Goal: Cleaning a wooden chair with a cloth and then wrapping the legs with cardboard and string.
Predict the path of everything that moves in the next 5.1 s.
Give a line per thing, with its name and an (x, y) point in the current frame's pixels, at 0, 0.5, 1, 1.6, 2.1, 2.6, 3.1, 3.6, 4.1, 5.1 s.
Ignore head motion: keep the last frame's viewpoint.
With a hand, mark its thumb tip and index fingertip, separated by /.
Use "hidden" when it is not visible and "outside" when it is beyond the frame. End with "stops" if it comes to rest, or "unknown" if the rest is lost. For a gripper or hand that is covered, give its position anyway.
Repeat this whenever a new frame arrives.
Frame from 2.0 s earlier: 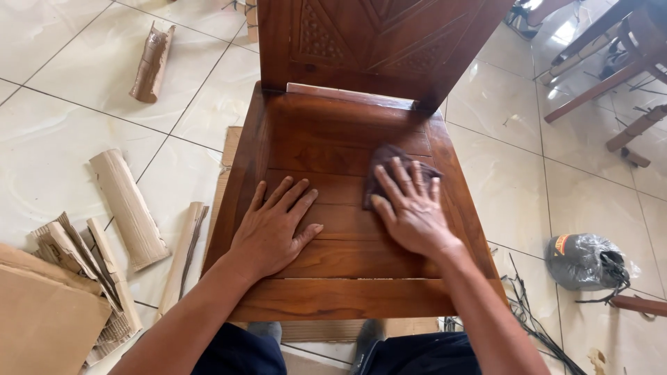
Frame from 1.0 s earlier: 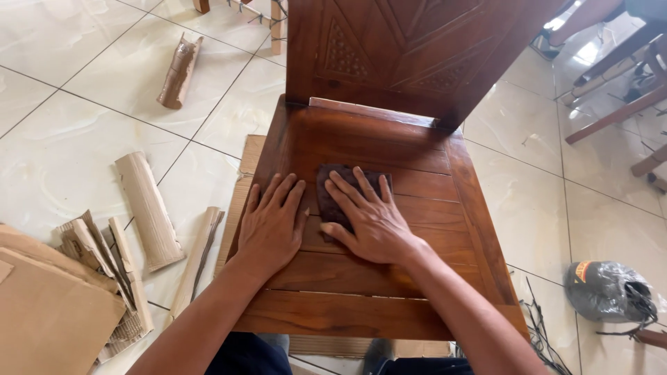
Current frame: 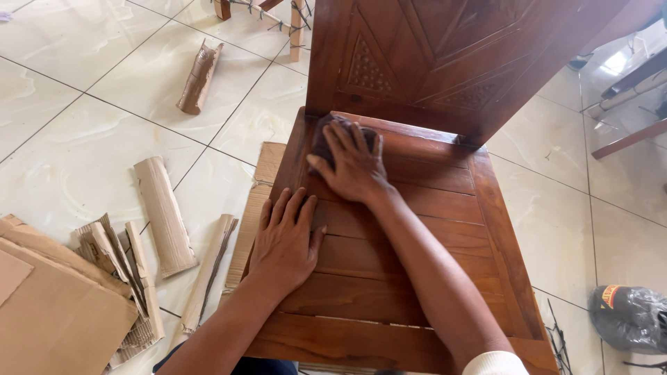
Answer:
dark brown cloth: (342, 143) (296, 201) (300, 333) (490, 270) (487, 267) (463, 271) (476, 266) (494, 254) (484, 235) (443, 152)
left hand: (324, 227)/(310, 195) (299, 209)/(284, 188) (318, 219)/(309, 199) (355, 271)/(346, 216) (357, 266)/(346, 219) (355, 262)/(344, 220) (357, 262)/(345, 221) (353, 262)/(341, 226) (360, 243)/(347, 216) (393, 155)/(384, 132)
right hand: (314, 156)/(331, 127) (273, 241)/(273, 193) outside/(272, 317) (452, 296)/(468, 246) (448, 288)/(467, 241) (427, 300)/(442, 247) (444, 294)/(458, 242) (464, 269)/(483, 230) (458, 243)/(478, 212) (421, 157)/(438, 132)

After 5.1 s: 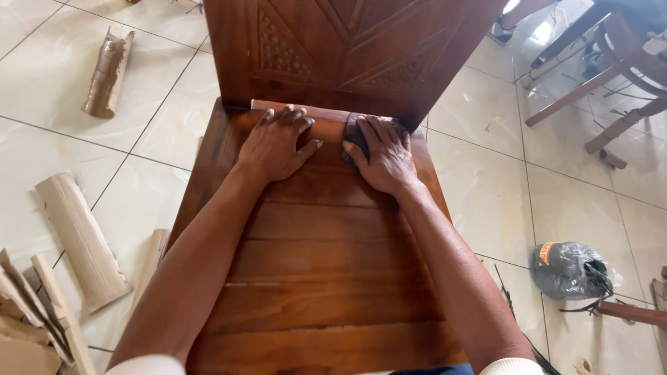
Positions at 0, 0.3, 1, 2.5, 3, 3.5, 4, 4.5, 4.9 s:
dark brown cloth: (370, 139) (359, 132) (291, 121) (424, 58) (397, 0) (347, 27) (303, 36) (265, 60) outside
left hand: (317, 147)/(306, 123) (314, 141)/(308, 121) (253, 90)/(256, 112) (322, 128)/(311, 123) stops
right hand: (347, 147)/(364, 118) (336, 147)/(349, 116) (273, 147)/(283, 110) (396, 74)/(417, 53) (357, 33)/(381, 9) (319, 59)/(321, 32) (284, 78)/(260, 41) (257, 102)/(225, 63) (296, 11)/outside

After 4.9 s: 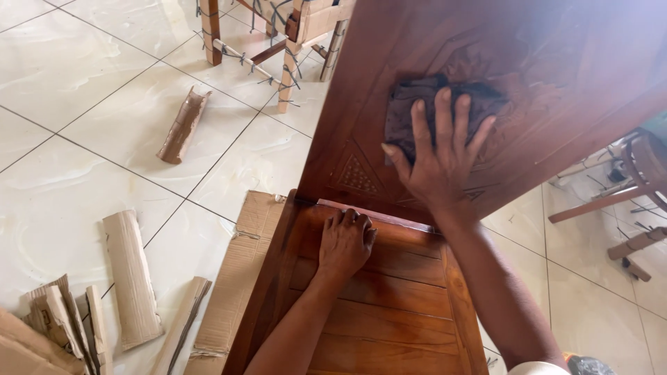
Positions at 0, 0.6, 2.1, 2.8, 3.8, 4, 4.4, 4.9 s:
dark brown cloth: (438, 117) (525, 130) (635, 41) outside (517, 34) (452, 128) (558, 87) (441, 199)
right hand: (379, 156)/(403, 114) (468, 143)/(516, 110) (567, 49)/outside outside (449, 69)/(507, 21) (419, 148)/(443, 112) (508, 108)/(560, 76) (424, 216)/(431, 192)

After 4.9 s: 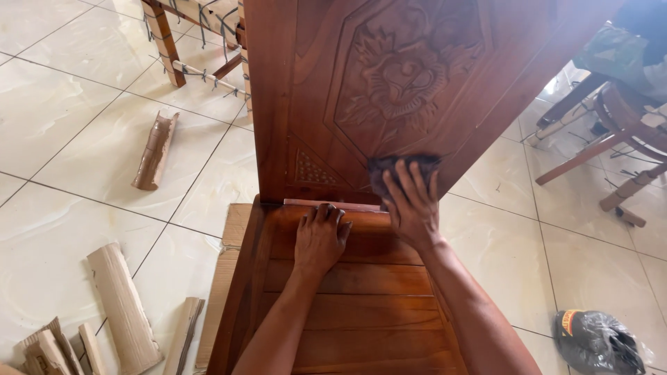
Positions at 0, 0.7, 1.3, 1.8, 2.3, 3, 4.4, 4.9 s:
dark brown cloth: (402, 177) (336, 214) (382, 222) (417, 268) (395, 270) (433, 250) (355, 231) (284, 244)
left hand: (348, 224)/(340, 214) (312, 200)/(312, 204) (352, 226)/(343, 222) (358, 242)/(352, 217) (359, 241)/(353, 216) (361, 242)/(353, 219) (285, 263)/(279, 242) (250, 245)/(242, 225)
right hand: (390, 197)/(392, 172) (316, 240)/(312, 206) (363, 238)/(370, 211) (398, 287)/(406, 254) (376, 285)/(384, 250) (408, 249)/(428, 228) (327, 243)/(340, 213) (252, 272)/(253, 230)

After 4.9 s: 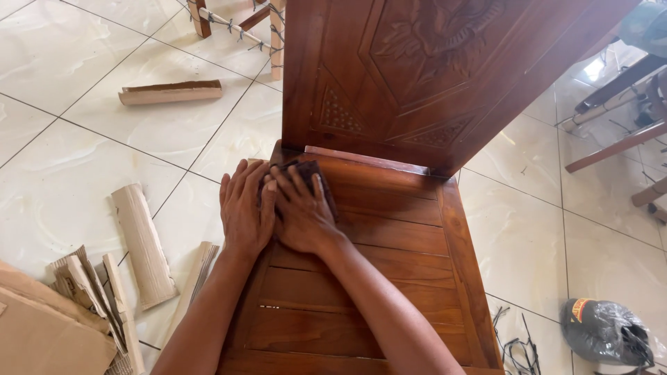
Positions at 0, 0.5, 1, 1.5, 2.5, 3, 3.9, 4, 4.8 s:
dark brown cloth: (302, 191) (341, 206) (436, 222) (383, 232) (428, 224) (427, 223) (406, 221) (406, 222) (401, 256)
left hand: (270, 184)/(262, 164) (316, 222)/(313, 192) (317, 226)/(312, 196) (314, 224)/(312, 197) (314, 220)/(313, 195) (313, 221)/(312, 196) (266, 299)/(247, 266) (266, 299)/(247, 265) (279, 303)/(259, 270)
right hand: (269, 214)/(273, 174) (316, 233)/(322, 198) (406, 230)/(423, 202) (363, 258)/(371, 218) (401, 230)/(418, 203) (394, 234)/(407, 203) (380, 234)/(389, 201) (380, 236)/(388, 204) (375, 281)/(375, 240)

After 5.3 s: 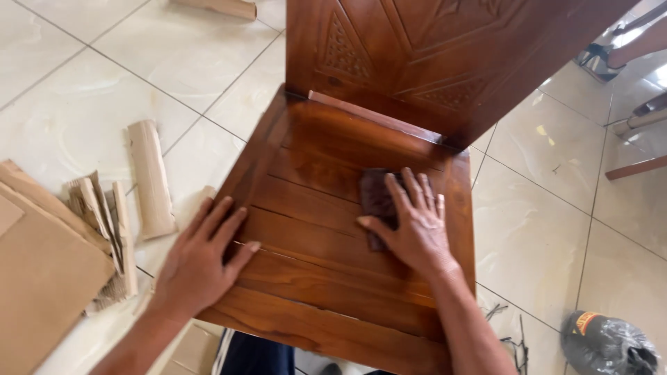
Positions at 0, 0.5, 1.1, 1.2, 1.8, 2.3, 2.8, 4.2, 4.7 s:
dark brown cloth: (394, 204) (420, 180) (281, 248) (278, 246) (325, 361) (319, 301) (307, 278) (307, 278) hidden
left hand: (256, 246)/(242, 208) (258, 254)/(243, 210) (242, 246)/(235, 211) (234, 246)/(230, 214) (237, 266)/(232, 244) outside/(192, 348) outside (152, 158)/(130, 146) (164, 155)/(136, 141)
right hand: (358, 227)/(386, 175) (388, 184)/(401, 164) (198, 347)/(226, 274) (206, 349)/(227, 285) outside (292, 370)/(290, 343) outside (183, 182)/(194, 173) unknown

